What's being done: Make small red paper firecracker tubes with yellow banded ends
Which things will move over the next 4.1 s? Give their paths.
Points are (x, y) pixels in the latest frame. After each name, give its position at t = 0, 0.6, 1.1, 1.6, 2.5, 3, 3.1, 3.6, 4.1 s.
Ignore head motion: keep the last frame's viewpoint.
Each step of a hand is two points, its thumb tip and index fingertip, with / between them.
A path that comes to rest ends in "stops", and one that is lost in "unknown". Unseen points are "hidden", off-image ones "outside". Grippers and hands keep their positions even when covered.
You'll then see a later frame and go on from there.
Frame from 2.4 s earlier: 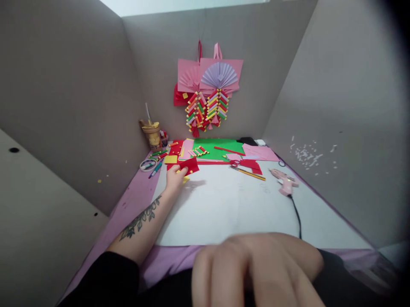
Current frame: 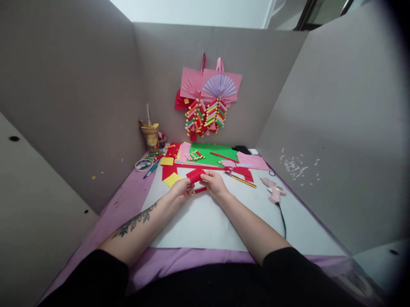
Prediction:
left hand: (196, 180)/(193, 179) (197, 182)/(195, 181) (196, 177)/(194, 178) (195, 177)/(194, 174) (192, 174)/(188, 170) (192, 174)/(190, 178) (192, 174)/(191, 177) (195, 174)/(193, 175) (196, 177)/(195, 171)
right hand: (201, 175)/(206, 178) (203, 173)/(207, 176) (203, 176)/(204, 176) (201, 179)/(199, 173) (200, 178)/(199, 171) (204, 174)/(206, 167) (204, 174)/(206, 170) (202, 176)/(205, 179) (204, 176)/(205, 175)

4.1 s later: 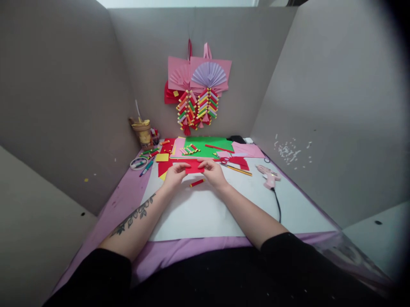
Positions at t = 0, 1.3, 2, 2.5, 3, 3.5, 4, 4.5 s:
small red paper sheet: (194, 167) (188, 171) (189, 169) (191, 177) (191, 178) (191, 177) (189, 169) (193, 171)
red paper tube with yellow ends: (197, 183) (201, 180) (211, 175) (217, 170) (211, 170) hidden hidden hidden
yellow paper square: (163, 176) (163, 176) (163, 176) (168, 175) (173, 175) (165, 175) stops
left hand: (191, 170)/(189, 165) (184, 173)/(183, 171) (185, 174)/(182, 172) (181, 176)/(183, 176) (169, 181)/(174, 182) (193, 188)/(193, 187) (184, 168)/(183, 165) (190, 174)/(193, 172)
right hand: (199, 170)/(199, 168) (207, 179)/(204, 179) (200, 175)/(198, 177) (203, 183)/(199, 183) (213, 174)/(207, 171) (209, 179)/(203, 174) (201, 174)/(197, 175) (200, 170)/(204, 170)

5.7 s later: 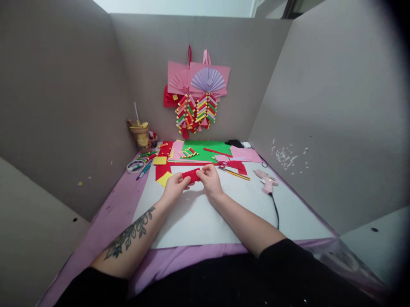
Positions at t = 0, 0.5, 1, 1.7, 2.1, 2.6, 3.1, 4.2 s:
left hand: (192, 177)/(190, 178) (190, 180)/(189, 183) (188, 177)/(187, 182) (193, 185)/(188, 176) (192, 184)/(186, 178) (193, 189)/(188, 182) (191, 184)/(185, 178) (185, 179)/(183, 169)
right hand: (198, 171)/(204, 170) (197, 173)/(203, 172) (190, 178)/(193, 176) (191, 180)/(196, 181) (192, 179)/(198, 181) (201, 168)/(206, 175) (189, 182)/(193, 184) (207, 172)/(206, 171)

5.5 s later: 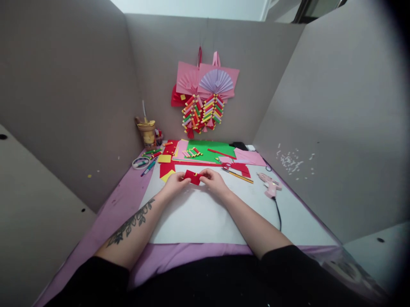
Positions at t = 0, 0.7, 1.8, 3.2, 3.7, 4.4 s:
left hand: (191, 179)/(191, 180) (191, 178)/(192, 178) (193, 175)/(192, 173) (191, 171)/(191, 171) (192, 170)/(190, 170) (195, 174)/(195, 171)
right hand: (201, 177)/(200, 175) (198, 180)/(196, 177) (198, 174)/(198, 173) (199, 169)/(200, 171) (198, 170)/(200, 167) (201, 172)/(202, 170)

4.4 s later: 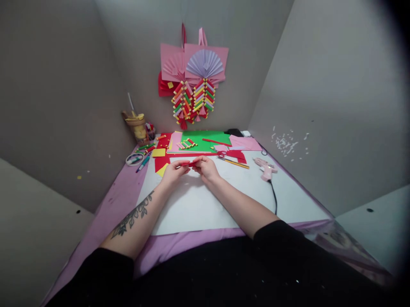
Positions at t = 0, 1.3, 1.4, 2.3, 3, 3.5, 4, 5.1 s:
small red paper sheet: (187, 165) (175, 157) (178, 158) (191, 165) (192, 160) (185, 173) (187, 174) hidden
yellow utility knife: (236, 163) (236, 163) (236, 163) (236, 163) (236, 163) (236, 163) hidden (199, 171)
left hand: (189, 166)/(189, 162) (174, 159)/(172, 165) (177, 162)/(175, 166) (190, 168)/(189, 171) (190, 168)/(182, 171) (181, 172)/(175, 166) (195, 191)/(192, 175) unknown
right hand: (195, 163)/(196, 161) (202, 162)/(201, 162) (205, 161)/(204, 157) (193, 161)/(196, 163) (192, 165)/(199, 158) (231, 160)/(231, 157) unknown

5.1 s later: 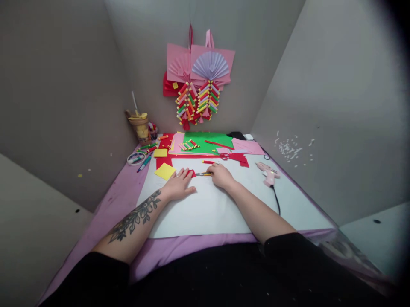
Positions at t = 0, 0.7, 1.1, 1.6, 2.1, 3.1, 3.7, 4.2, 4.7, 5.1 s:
yellow utility knife: (206, 174) (205, 175) (206, 177) (205, 176) (204, 178) (201, 182) (195, 191) (223, 163) (231, 170) (231, 170)
right hand: (213, 173)/(207, 173) (208, 174)/(201, 173) (209, 175)/(202, 175) (209, 174)/(202, 174) (208, 176)/(200, 175) (205, 179)/(197, 178) (199, 186)/(190, 188) (226, 165)/(220, 161) (195, 179)/(190, 168) (194, 175)/(191, 171)

